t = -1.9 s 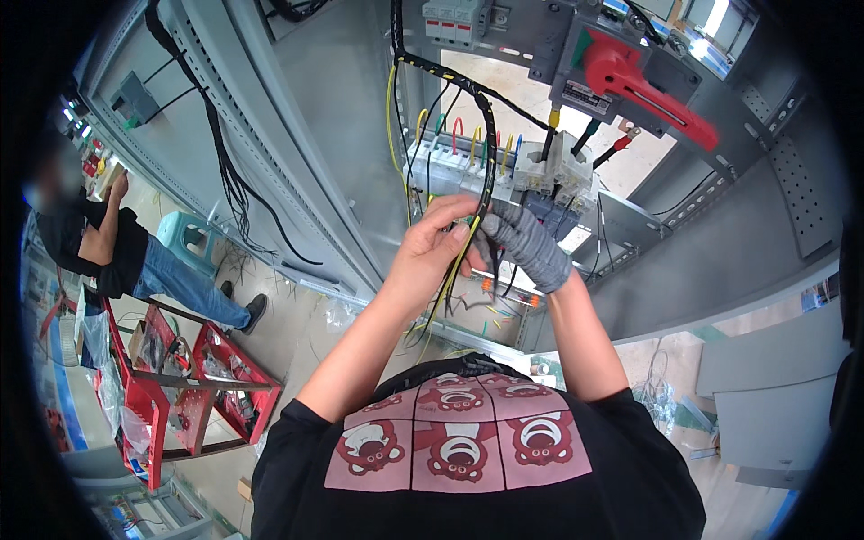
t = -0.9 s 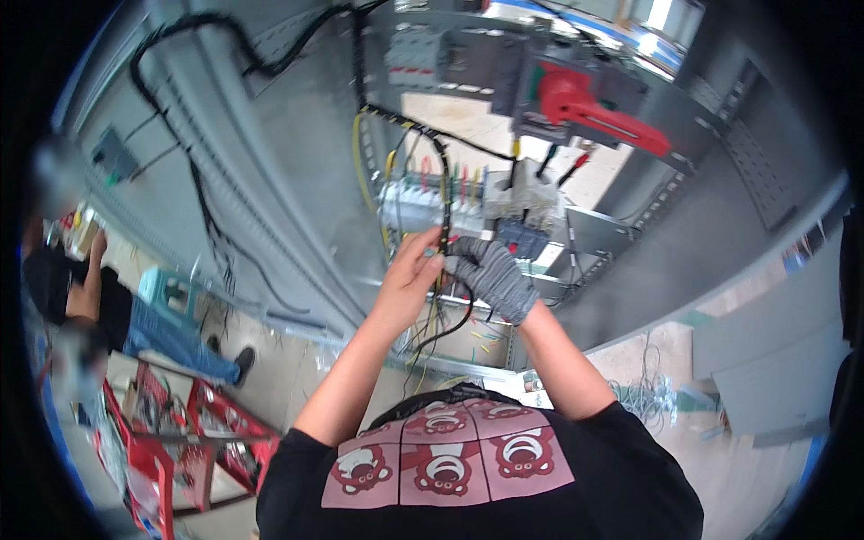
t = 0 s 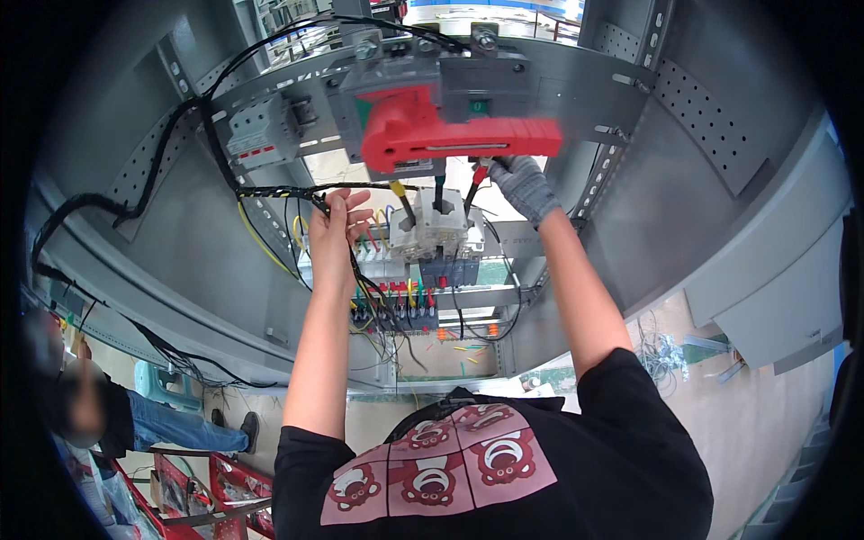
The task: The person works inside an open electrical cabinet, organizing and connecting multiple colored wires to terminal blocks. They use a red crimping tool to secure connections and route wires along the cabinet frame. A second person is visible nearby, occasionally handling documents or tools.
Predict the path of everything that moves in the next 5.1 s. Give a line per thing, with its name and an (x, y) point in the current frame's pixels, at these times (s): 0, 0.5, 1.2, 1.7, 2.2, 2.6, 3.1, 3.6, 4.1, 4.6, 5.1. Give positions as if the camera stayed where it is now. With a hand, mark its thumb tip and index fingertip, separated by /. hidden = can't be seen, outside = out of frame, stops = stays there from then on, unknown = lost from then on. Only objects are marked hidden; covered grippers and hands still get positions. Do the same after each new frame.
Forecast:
black spiral-wrapped wire bundle: (343, 236) (340, 236) (338, 228) (332, 224) (332, 226) (330, 218) (335, 223) (352, 194) (336, 190) (347, 195) (370, 189)
left hand: (336, 197)/(349, 193) (320, 189)/(331, 187) (312, 193)/(339, 186) (303, 196)/(329, 193) (304, 197)/(330, 191) (316, 209)/(330, 210) (313, 215)/(302, 205) (326, 171)/(338, 162) (310, 165)/(318, 163) (308, 164)/(320, 164) (315, 164)/(323, 164)
right hand: (485, 165)/(482, 161) (447, 175)/(447, 160) (440, 120)/(440, 116) (442, 106)/(440, 104) (439, 99)/(436, 97) (438, 99)/(434, 98) (442, 99)/(438, 100) (460, 102)/(454, 102) (468, 242)/(470, 223) (346, 202)/(357, 180) (357, 174)/(364, 161)

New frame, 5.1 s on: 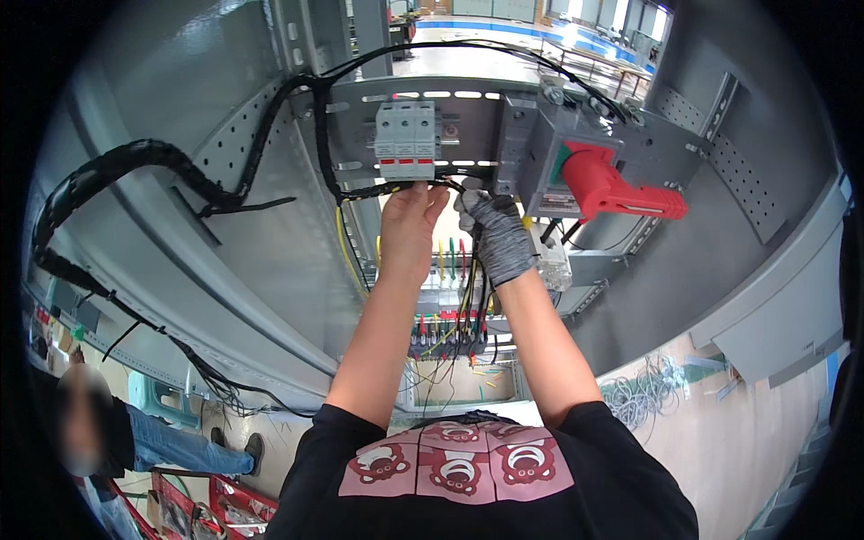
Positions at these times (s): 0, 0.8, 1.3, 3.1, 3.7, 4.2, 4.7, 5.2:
black spiral-wrapped wire bundle: (473, 216) (461, 202) (448, 201) hidden hidden hidden hidden hidden
left hand: (418, 182)/(424, 184) (346, 188)/(331, 187) (343, 183)/(337, 183) outside unknown
right hand: (460, 199)/(462, 187) (459, 199)/(460, 189) (454, 208)/(452, 200) (260, 505)/(259, 498) (123, 511)/(123, 512) unknown

